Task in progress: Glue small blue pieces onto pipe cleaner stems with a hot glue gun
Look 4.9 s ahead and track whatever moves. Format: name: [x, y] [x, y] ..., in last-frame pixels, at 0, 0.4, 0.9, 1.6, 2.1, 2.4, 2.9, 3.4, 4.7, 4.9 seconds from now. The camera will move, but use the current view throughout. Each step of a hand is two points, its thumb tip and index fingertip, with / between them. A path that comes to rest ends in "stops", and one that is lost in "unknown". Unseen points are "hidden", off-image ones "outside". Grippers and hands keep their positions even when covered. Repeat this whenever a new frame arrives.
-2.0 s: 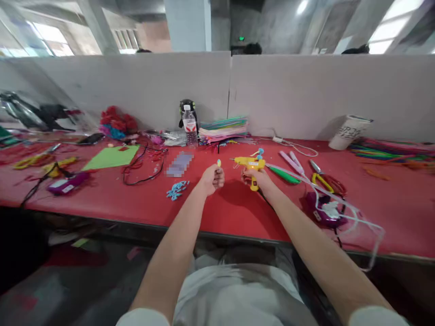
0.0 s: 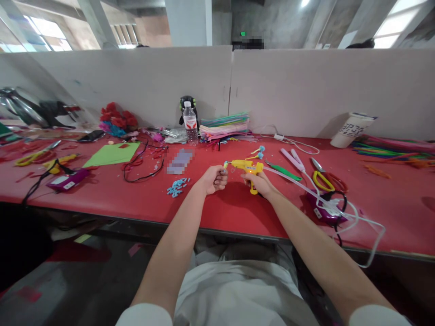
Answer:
yellow hot glue gun: [251, 168] [262, 164] [268, 169] [266, 165] [270, 165] stops
yellow pipe cleaner stem with pale tip: [226, 165] [227, 163] [221, 159] [221, 159] [227, 162] [229, 164] [233, 164] [235, 165] [237, 168] [237, 168]
small blue piece: hidden hidden [229, 166] [229, 166] [234, 168] [233, 168] [237, 167] stops
left hand: [226, 172]/[220, 174] [228, 170]/[223, 174] [229, 163]/[225, 170] [229, 163]/[226, 170] [235, 167]/[229, 173] [236, 168]/[229, 175] [236, 165]/[233, 173] [233, 165]/[231, 173] [235, 169]/[235, 175] [236, 169]/[235, 175]
right hand: [242, 174]/[247, 180] [252, 167]/[256, 168] [261, 177]/[272, 183] [261, 180]/[270, 182] [235, 171]/[236, 173] [235, 171]/[237, 174] [241, 168]/[241, 171] [245, 163]/[244, 167] stops

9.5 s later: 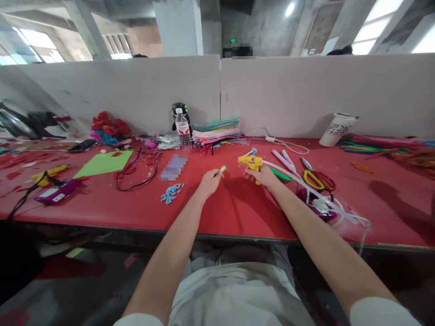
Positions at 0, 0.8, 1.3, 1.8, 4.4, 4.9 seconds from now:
yellow hot glue gun: hidden [247, 174] [247, 174] [246, 174] [259, 167] [259, 167]
yellow pipe cleaner stem with pale tip: [223, 169] [223, 171] [224, 171] [224, 171] [219, 156] [222, 166]
left hand: [221, 172]/[223, 179] [222, 173]/[222, 180] [223, 173]/[221, 180] [223, 173]/[221, 181] [218, 160]/[221, 167] [222, 169]/[224, 175]

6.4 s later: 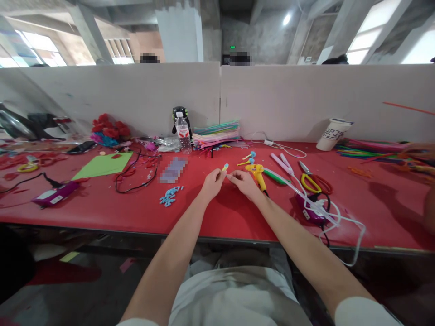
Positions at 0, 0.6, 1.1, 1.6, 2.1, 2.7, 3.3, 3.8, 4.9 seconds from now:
yellow pipe cleaner stem with pale tip: [225, 168] [224, 168] [227, 173] [227, 175] [227, 175] [228, 176] [228, 176] [228, 176] [227, 170]
left hand: [226, 171]/[221, 180] [226, 170]/[224, 180] [227, 176]/[224, 184] [227, 178]/[224, 185] [228, 179]/[225, 186] [228, 179]/[224, 187] [227, 179]/[224, 186] [227, 181]/[225, 188] [229, 173]/[226, 176]

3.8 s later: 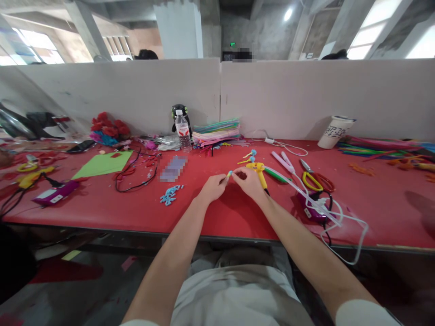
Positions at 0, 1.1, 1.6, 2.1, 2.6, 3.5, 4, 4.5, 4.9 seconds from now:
yellow hot glue gun: [259, 168] [259, 168] [259, 168] [259, 168] [259, 168] [259, 168] [258, 168] [255, 169] [245, 172]
left hand: [228, 180]/[225, 187] [230, 172]/[227, 175] [227, 172]/[226, 177] [229, 173]/[226, 177] [228, 173]/[227, 176] [227, 179]/[229, 180] [225, 177]/[226, 178] [223, 174]/[223, 178] [220, 174]/[219, 179]
right hand: [234, 174]/[233, 175] [234, 177]/[232, 170] [233, 177]/[231, 169] [233, 177]/[230, 169] [234, 176]/[231, 169] [235, 176]/[234, 177] [242, 175]/[246, 184] [250, 177]/[255, 176] [240, 180]/[242, 184]

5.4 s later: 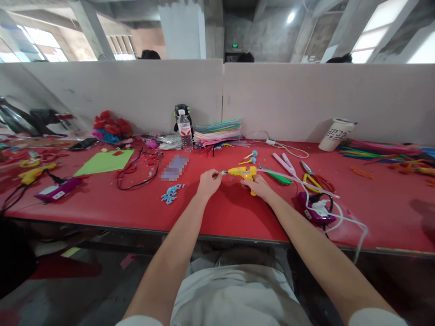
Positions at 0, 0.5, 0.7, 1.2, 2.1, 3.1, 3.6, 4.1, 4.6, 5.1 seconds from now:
yellow pipe cleaner stem with pale tip: [222, 173] [222, 173] [223, 173] [223, 173] [223, 169] [216, 155] [221, 156] [208, 150] [224, 158] [226, 164]
small blue piece: [224, 172] [224, 172] [224, 172] [224, 172] [224, 168] [217, 153] [222, 155] [208, 148] [225, 156] [228, 162]
small blue piece: hidden hidden hidden hidden hidden [177, 186] [197, 179] [214, 172] [229, 167] [228, 170]
left hand: [222, 174]/[221, 179] [222, 174]/[220, 179] [222, 174]/[221, 179] [222, 174]/[221, 179] [221, 170]/[220, 175] [214, 158]/[215, 162] [219, 159]/[220, 162] [207, 153]/[208, 156] [222, 160]/[224, 166] [225, 166]/[224, 172]
right hand: [242, 181]/[245, 187] [242, 181]/[245, 186] [242, 181]/[246, 187] [242, 181]/[246, 187] [248, 176]/[250, 174] unknown

